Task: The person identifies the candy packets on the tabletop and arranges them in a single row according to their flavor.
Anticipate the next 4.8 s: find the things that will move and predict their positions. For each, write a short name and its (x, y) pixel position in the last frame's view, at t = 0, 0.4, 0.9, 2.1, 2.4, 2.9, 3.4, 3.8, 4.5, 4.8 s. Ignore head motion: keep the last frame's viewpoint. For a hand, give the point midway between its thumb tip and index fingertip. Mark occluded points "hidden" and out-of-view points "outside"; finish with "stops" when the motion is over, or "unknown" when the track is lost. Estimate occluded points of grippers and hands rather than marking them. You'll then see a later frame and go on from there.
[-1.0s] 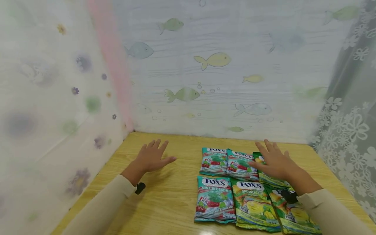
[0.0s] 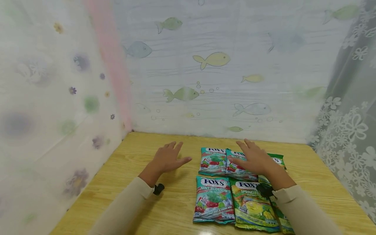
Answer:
teal Fox's mint candy packet: (213, 161) (213, 161) (213, 161) (208, 162) (208, 162) (208, 162) (207, 161) (205, 156) (192, 150) (186, 149)
left hand: (184, 150) (191, 150) (196, 153) (197, 159) (196, 162) (198, 164) (197, 160) (195, 156) (181, 150) (176, 148)
right hand: (232, 150) (230, 152) (223, 154) (209, 165) (212, 161) (213, 162) (212, 161) (213, 157) (200, 153) (194, 151)

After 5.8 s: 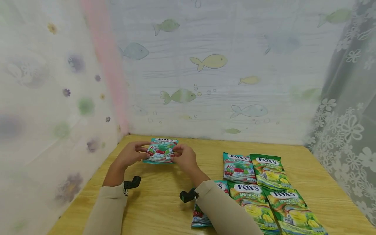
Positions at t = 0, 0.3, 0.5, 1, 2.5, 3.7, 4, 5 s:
teal Fox's mint candy packet: (161, 151) (157, 153) (156, 155) (155, 158) (152, 153) stops
left hand: (149, 148) (144, 151) (142, 153) (140, 161) (138, 156) (170, 155) (181, 163) (217, 165)
right hand: (171, 153) (166, 157) (164, 159) (164, 163) (159, 162) (198, 158) (213, 157) (245, 156)

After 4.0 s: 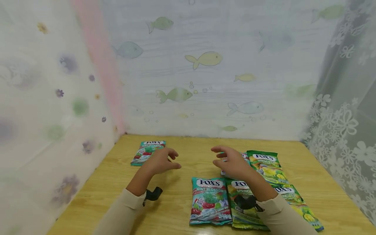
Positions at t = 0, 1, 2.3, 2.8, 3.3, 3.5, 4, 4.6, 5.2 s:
teal Fox's mint candy packet: (240, 161) (240, 161) (240, 161) (236, 165) (235, 165) (234, 165) (235, 165) (232, 161) (222, 156)
left hand: (178, 161) (214, 163) (219, 164) (222, 166) (222, 171) (223, 171) (223, 169) (220, 162) (210, 156)
right hand: (210, 155) (241, 153) (244, 163) (242, 163) (242, 165) (242, 165) (243, 164) (241, 159) (231, 153)

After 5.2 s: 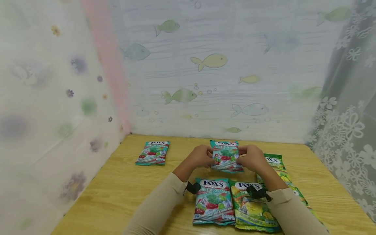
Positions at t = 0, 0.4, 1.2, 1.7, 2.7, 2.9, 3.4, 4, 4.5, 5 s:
teal Fox's mint candy packet: (226, 156) (219, 153) (204, 150) (196, 149) (182, 152) (181, 154) (180, 155) (177, 154) (174, 155) (170, 154)
left hand: (214, 157) (207, 153) (192, 150) (184, 149) (170, 152) (169, 153) (169, 154) (165, 154) (162, 155) (159, 155)
right hand: (235, 154) (228, 151) (213, 147) (205, 147) (191, 151) (191, 152) (190, 155) (185, 156) (180, 157) (178, 156)

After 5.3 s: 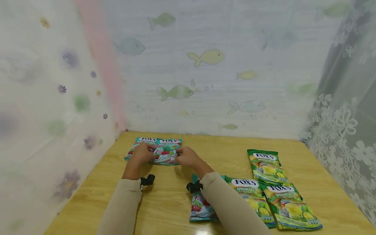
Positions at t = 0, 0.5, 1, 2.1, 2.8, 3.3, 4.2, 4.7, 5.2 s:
teal Fox's mint candy packet: (203, 202) (203, 202) (203, 202) (203, 202) (209, 196) stops
left hand: (154, 153) (155, 152) (163, 154) (195, 183) (195, 185) (195, 185) (195, 186) stops
right hand: (173, 155) (174, 155) (181, 156) (216, 179) (216, 189) stops

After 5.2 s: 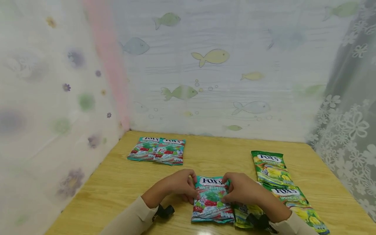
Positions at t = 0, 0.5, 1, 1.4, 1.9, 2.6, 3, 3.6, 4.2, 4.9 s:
teal Fox's mint candy packet: (211, 198) (211, 197) (210, 190) (208, 180) (205, 170) (201, 161) (199, 156) (198, 153) stops
left hand: (197, 189) (197, 187) (196, 181) (194, 172) (192, 162) (189, 154) (187, 151) stops
right hand: (219, 192) (220, 190) (219, 183) (218, 174) (214, 165) (210, 156) (208, 153) (206, 150) stops

